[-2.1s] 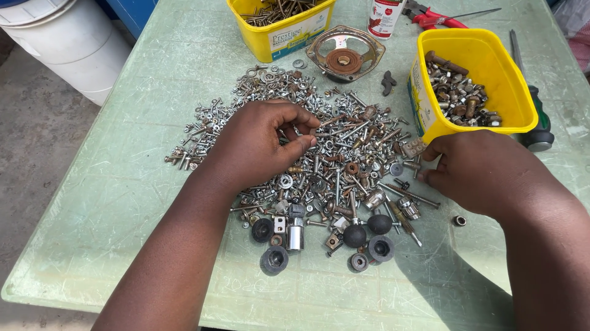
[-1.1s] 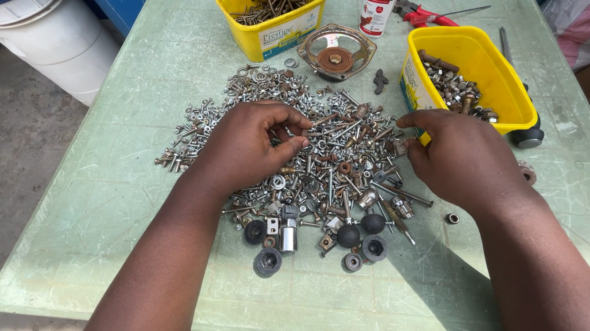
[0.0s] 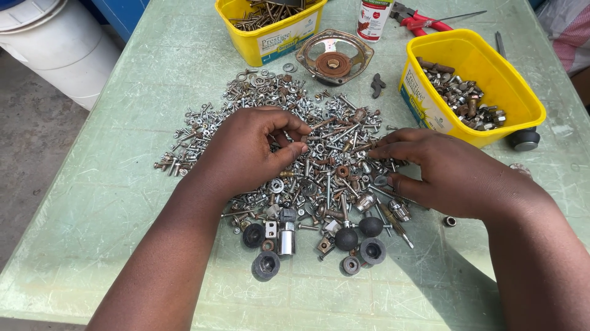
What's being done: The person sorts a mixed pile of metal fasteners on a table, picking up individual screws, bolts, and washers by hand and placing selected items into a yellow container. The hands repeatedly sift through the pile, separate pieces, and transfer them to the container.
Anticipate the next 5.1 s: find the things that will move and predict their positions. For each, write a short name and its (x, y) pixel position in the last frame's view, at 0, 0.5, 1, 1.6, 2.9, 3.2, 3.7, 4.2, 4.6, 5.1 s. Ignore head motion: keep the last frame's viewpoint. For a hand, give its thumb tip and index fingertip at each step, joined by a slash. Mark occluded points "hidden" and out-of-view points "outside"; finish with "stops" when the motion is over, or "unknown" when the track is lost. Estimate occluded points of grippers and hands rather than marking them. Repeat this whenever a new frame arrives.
left hand: (305, 148)/(308, 136) (270, 115)/(270, 102) (277, 120)/(276, 109) (280, 122)/(278, 110) (237, 86)/(232, 70) (226, 138)/(225, 124) (196, 124)/(191, 112) (208, 133)/(205, 124) (207, 134)/(204, 124) (193, 123)/(191, 113)
right hand: (391, 183)/(367, 156) (374, 166)/(362, 144) (353, 192)/(350, 176) (344, 189)/(338, 167) (331, 203)/(321, 189) (326, 212)/(318, 194) (260, 201)/(252, 189) (243, 215)/(222, 205) (237, 211)/(234, 203) (218, 216)/(201, 197)

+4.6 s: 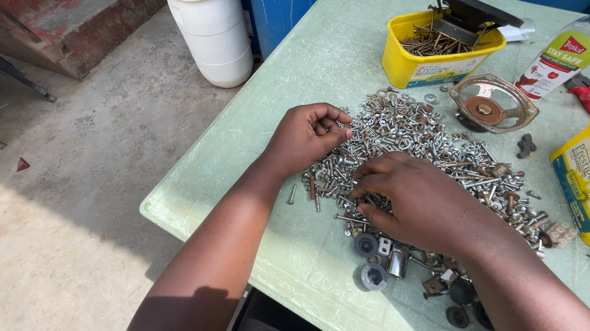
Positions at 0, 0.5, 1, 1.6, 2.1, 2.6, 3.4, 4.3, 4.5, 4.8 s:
short silver bolt with washer: hidden hidden hidden hidden hidden (466, 186) (480, 184) (485, 180) (486, 181) (491, 181)
left hand: (351, 133)/(350, 124) (340, 120)/(339, 111) (336, 117)/(335, 106) (340, 124)/(339, 114) (337, 126)/(339, 114) (404, 160)/(409, 149) (472, 202)/(478, 173) (486, 187)/(498, 171) stops
right hand: (359, 210)/(355, 202) (338, 208)/(326, 185) (342, 214)/(319, 193) (337, 211)/(324, 192) (367, 183)/(361, 177) (466, 192)/(461, 182) (486, 194)/(487, 171) (484, 191)/(488, 172) (494, 187)/(482, 181) (524, 182)/(491, 176)

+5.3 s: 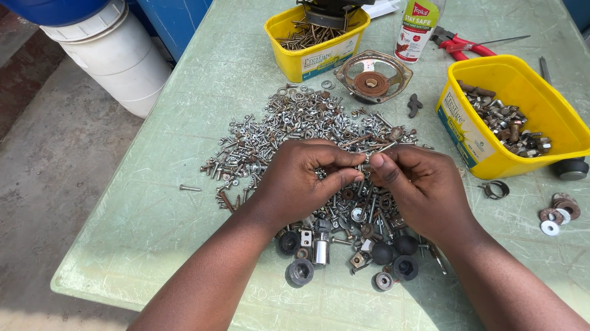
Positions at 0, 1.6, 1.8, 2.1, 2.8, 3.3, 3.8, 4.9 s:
short silver bolt with washer: (365, 163) (460, 115) hidden hidden hidden hidden hidden hidden
left hand: (365, 177)/(366, 160) (342, 152)/(342, 132) (326, 147)/(321, 139) (330, 183)/(331, 168) (253, 90)/(254, 88) (253, 96)/(254, 103) (301, 146)/(302, 137) (304, 155)/(302, 149)
right hand: (374, 159)/(372, 179) (469, 118)/(475, 116) (546, 92)/(553, 88) (387, 167)/(379, 163) (361, 186)/(359, 171) (378, 173)/(378, 155) (377, 175)/(375, 158) (581, 217)/(563, 210)

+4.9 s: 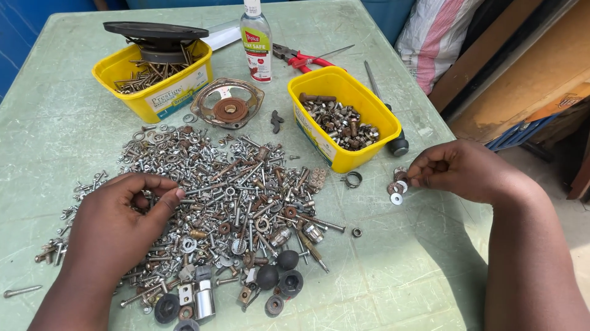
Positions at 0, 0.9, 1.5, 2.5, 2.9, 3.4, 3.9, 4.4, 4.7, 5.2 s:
thin rusty washer: (395, 189) (395, 189) (386, 192) (383, 206) stops
small silver washer: (402, 187) (402, 187) hidden (374, 57) (351, 54) (357, 73) hidden hidden hidden hidden
left hand: (177, 194)/(175, 188) (180, 197)/(181, 188) (187, 201)/(188, 190) (194, 204)/(193, 195) (192, 207)/(194, 198) (283, 132)/(277, 120) (284, 116)/(278, 111) (278, 107)/(274, 102) (281, 93)/(278, 89) (293, 117)/(303, 109)
right hand: (417, 176)/(407, 174) (416, 174)/(405, 171) (395, 195)/(381, 191) (369, 63)/(369, 52) (351, 60)/(347, 48) (350, 66)/(340, 77) (362, 105)/(352, 102) (373, 108)/(359, 103) (359, 104)/(365, 101) (314, 101)/(311, 90)

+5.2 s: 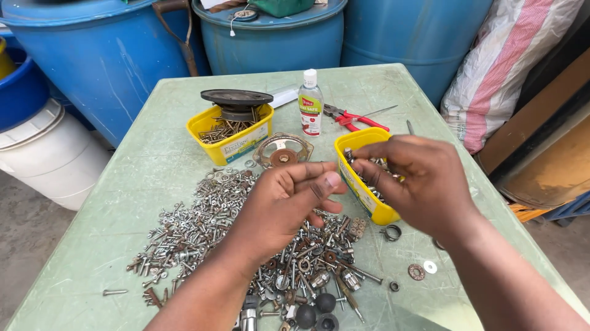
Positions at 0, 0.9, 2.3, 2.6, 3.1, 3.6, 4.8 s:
short dark bolt: (349, 155) (334, 210) hidden hidden hidden hidden hidden
left hand: (335, 181)/(345, 171) (329, 216)/(331, 203) (323, 224)/(318, 211) stops
right hand: (355, 166)/(353, 157) (348, 202)/(340, 233) (412, 146)/(396, 146) (416, 153)/(400, 145) (418, 149)/(403, 145) (423, 146)/(409, 166) (425, 172)/(422, 179)

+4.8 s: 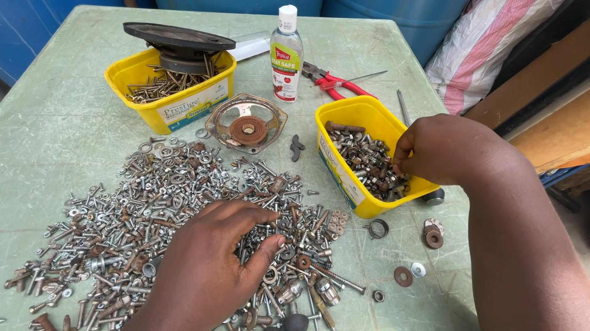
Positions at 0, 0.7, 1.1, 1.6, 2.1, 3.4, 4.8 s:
short hex bolt: hidden hidden hidden hidden hidden (355, 117) (263, 173)
left hand: (280, 238)/(276, 218) (280, 239)/(276, 220) (281, 240)/(277, 220) (280, 248)/(278, 226) (281, 246)/(279, 226) (284, 248)/(280, 227) (260, 188)/(254, 166)
right hand: (404, 167)/(399, 173) (412, 165)/(397, 161) (386, 123)/(381, 118) (366, 126)/(361, 121) (360, 142)/(355, 139) (363, 112)/(351, 122) (276, 152)/(272, 170)

